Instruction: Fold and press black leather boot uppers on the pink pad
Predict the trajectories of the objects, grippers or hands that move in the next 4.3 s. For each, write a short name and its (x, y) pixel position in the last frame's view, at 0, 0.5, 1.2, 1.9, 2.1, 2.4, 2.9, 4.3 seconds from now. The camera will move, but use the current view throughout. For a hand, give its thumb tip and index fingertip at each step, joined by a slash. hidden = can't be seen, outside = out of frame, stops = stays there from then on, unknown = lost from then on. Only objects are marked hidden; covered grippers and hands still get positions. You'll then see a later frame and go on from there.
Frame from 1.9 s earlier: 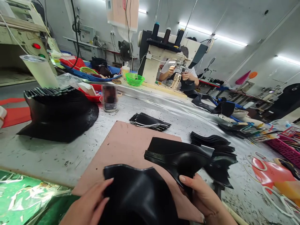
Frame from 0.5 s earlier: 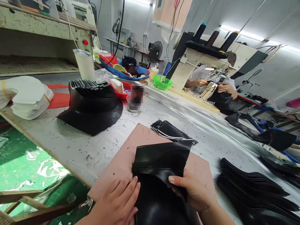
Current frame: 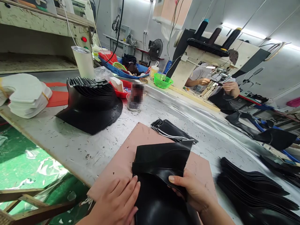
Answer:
large black leather vamp: (158, 203) (161, 205) (165, 207) (173, 212) (174, 213) (174, 215) (174, 216) (176, 219)
black leather boot side panel: (162, 160) (161, 161) (157, 156) (156, 157) stops
left hand: (139, 204)/(142, 185) (140, 204)/(141, 185) (152, 199)/(154, 169) (164, 189)/(167, 176) (160, 187)/(168, 177) (159, 188)/(168, 176) (161, 189)/(170, 178) (164, 183)/(176, 177)
right hand: (169, 178)/(169, 175) (167, 179)/(166, 175) (168, 172)/(163, 160) (166, 172)/(168, 158) (169, 173)/(175, 166) (174, 179)/(172, 162) (175, 177)/(173, 165) (183, 173)/(185, 173)

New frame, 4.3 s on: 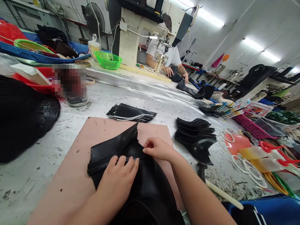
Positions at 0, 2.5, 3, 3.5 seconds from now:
large black leather vamp: (148, 191) (160, 88) (164, 95) (164, 95)
black leather boot side panel: (117, 150) (158, 63) (162, 84) (162, 84)
white-edged black leather strip: hidden hidden (145, 130) (126, 149)
right hand: (144, 152)/(145, 151) (156, 63)/(157, 63) (123, 135)/(115, 136) (131, 146)/(121, 142)

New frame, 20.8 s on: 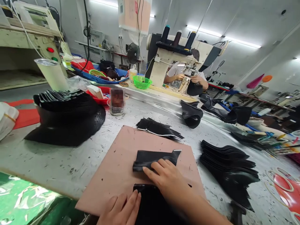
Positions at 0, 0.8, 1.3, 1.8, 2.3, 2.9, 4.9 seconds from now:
white-edged black leather strip: (157, 156) (158, 165) (158, 165) (163, 164) (162, 163) (160, 162) (203, 80)
curved black leather panel: (152, 168) (151, 178) (163, 180) (167, 183) (169, 180) (173, 180) (204, 92)
large black leather vamp: hidden (152, 212) (163, 211) (167, 213) (174, 217) (182, 222) (202, 109)
right hand: (153, 175)/(145, 167) (154, 191)/(145, 183) (177, 183)/(176, 173) (179, 191)/(171, 182) (179, 186)/(170, 175) (188, 190)/(188, 185) (211, 89)/(209, 88)

